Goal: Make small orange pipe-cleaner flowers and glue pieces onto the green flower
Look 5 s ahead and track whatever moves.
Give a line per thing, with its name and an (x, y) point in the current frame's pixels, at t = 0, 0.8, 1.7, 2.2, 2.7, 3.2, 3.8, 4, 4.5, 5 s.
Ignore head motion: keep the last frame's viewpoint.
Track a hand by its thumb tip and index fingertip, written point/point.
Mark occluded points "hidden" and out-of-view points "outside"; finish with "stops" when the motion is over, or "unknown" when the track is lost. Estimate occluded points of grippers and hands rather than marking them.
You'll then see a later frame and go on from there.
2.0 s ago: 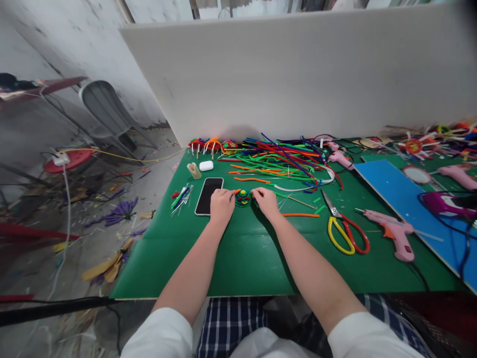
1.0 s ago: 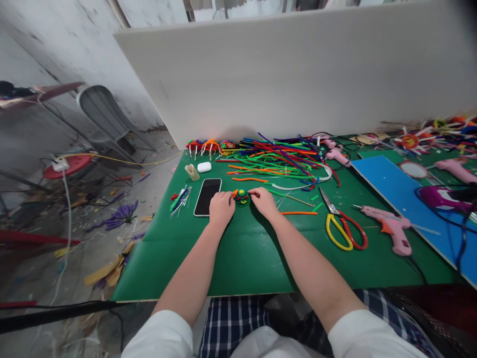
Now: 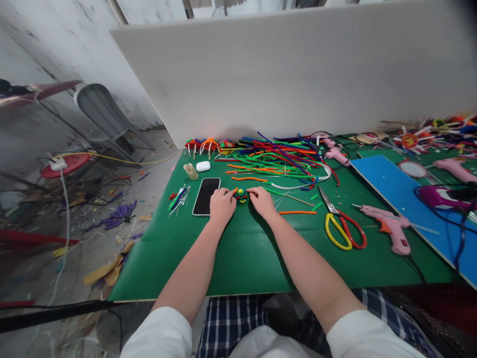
orange pipe cleaner: (298, 212) (298, 212) (298, 212) (298, 212) (298, 212) (277, 215) (276, 211) (281, 189) (266, 196) (264, 201)
orange pipe cleaner: hidden hidden hidden hidden (283, 191) (273, 216) (272, 212) (281, 180) hidden hidden
left hand: (232, 196)/(235, 192) (230, 196)/(233, 190) (222, 205)/(230, 203) (230, 207)/(235, 209) (230, 208)/(234, 211) (232, 205)/(236, 210) (234, 206)/(241, 211) (245, 210)/(253, 204) (246, 207)/(252, 200) (247, 210)/(255, 205)

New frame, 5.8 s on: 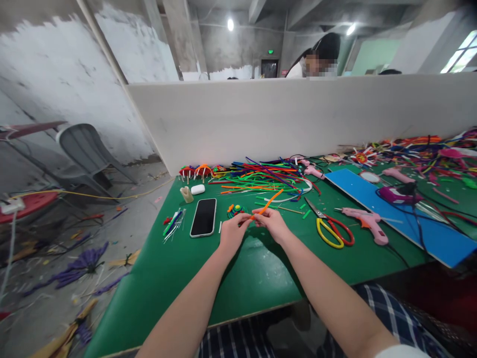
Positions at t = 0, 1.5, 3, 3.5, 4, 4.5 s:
orange pipe cleaner: (262, 212) (268, 249) (272, 277) (293, 295) (281, 292) (281, 298)
left hand: (251, 220)/(252, 216) (264, 248)/(258, 234) (274, 279)/(258, 265) (280, 302)/(277, 305) (277, 300)/(261, 284) (279, 310)/(282, 323)
right hand: (254, 215)/(253, 213) (273, 246)/(266, 242) (279, 274)/(273, 276) (281, 286)/(282, 293) (282, 295)/(282, 297) (278, 291)/(283, 303)

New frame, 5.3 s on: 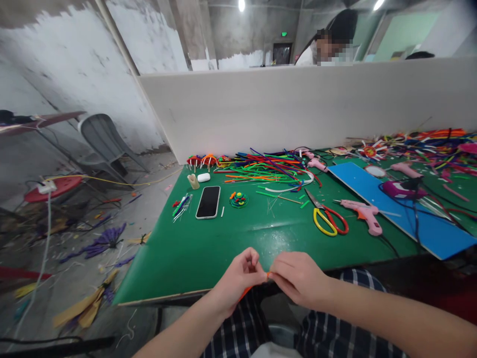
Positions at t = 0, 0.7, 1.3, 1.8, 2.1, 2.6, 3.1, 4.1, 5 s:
orange pipe cleaner: (268, 275) (271, 284) (276, 296) (275, 298) (276, 299) (279, 310) (279, 310) (269, 299) (272, 291)
left hand: (269, 277)/(254, 268) (270, 282)/(258, 280) (276, 295)/(263, 293) (269, 302)/(268, 307) (280, 301)/(263, 289) (270, 312)/(273, 320) (275, 319)/(271, 307) (271, 298)/(258, 292) (270, 294)/(263, 286)
right hand: (273, 275)/(273, 280) (275, 286)/(270, 281) (282, 296)/(284, 299) (275, 305)/(278, 302) (281, 298)/(283, 300) (287, 313)/(288, 318) (280, 302)/(283, 300) (280, 299)/(276, 294) (275, 292)/(277, 292)

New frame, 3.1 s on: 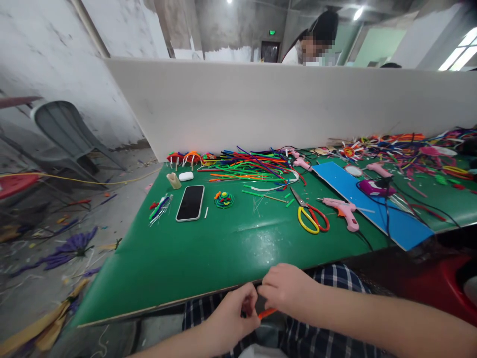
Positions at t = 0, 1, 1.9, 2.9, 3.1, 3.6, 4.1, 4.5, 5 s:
orange pipe cleaner: (262, 314) (251, 305) (256, 295) (260, 310) (261, 310) (301, 276) (254, 272) (253, 267) (253, 280)
left hand: (258, 325)/(254, 312) (254, 304)/(241, 298) (253, 299)/(246, 292) (255, 317)/(263, 325) (256, 317)/(264, 321) (255, 313)/(255, 325) (256, 277)/(256, 284) (250, 272)/(251, 276) (255, 275)/(253, 290)
right hand: (263, 307)/(267, 303) (262, 304)/(259, 299) (259, 296)/(261, 295) (268, 311)/(268, 320) (267, 312)/(265, 320) (264, 307)/(268, 307) (261, 269)/(258, 269) (260, 264)/(258, 266) (261, 276)/(260, 274)

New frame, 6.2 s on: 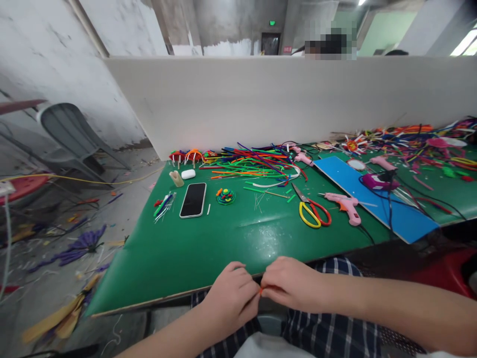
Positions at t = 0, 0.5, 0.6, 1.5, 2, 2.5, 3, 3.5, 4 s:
orange pipe cleaner: (260, 290) (252, 304) (252, 312) (241, 352) (347, 347) (257, 250) (256, 248) (255, 251) (257, 263)
left hand: (257, 291)/(255, 301) (259, 300)/(256, 317) (261, 306)/(257, 321) (273, 335)/(263, 357) (268, 349)/(258, 357) (257, 254)/(257, 254) (253, 252)/(255, 252) (251, 253)/(252, 254) (256, 264)/(255, 265)
right hand: (265, 292)/(270, 296) (275, 301)/(276, 303) (276, 307)/(280, 309) (279, 329)/(286, 329) (284, 353)/outside (268, 249)/(261, 248) (262, 251)/(255, 247) (260, 252)/(256, 254) (260, 262)/(259, 266)

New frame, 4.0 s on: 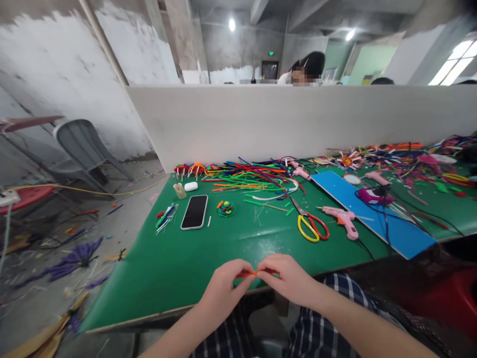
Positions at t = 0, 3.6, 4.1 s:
orange pipe cleaner: (256, 274) hidden (234, 232)
left hand: (254, 275)/(254, 277) (258, 342)/(250, 348) (234, 239)/(237, 252)
right hand: (258, 274)/(258, 278) (273, 342)/(282, 340) (305, 203)/(296, 198)

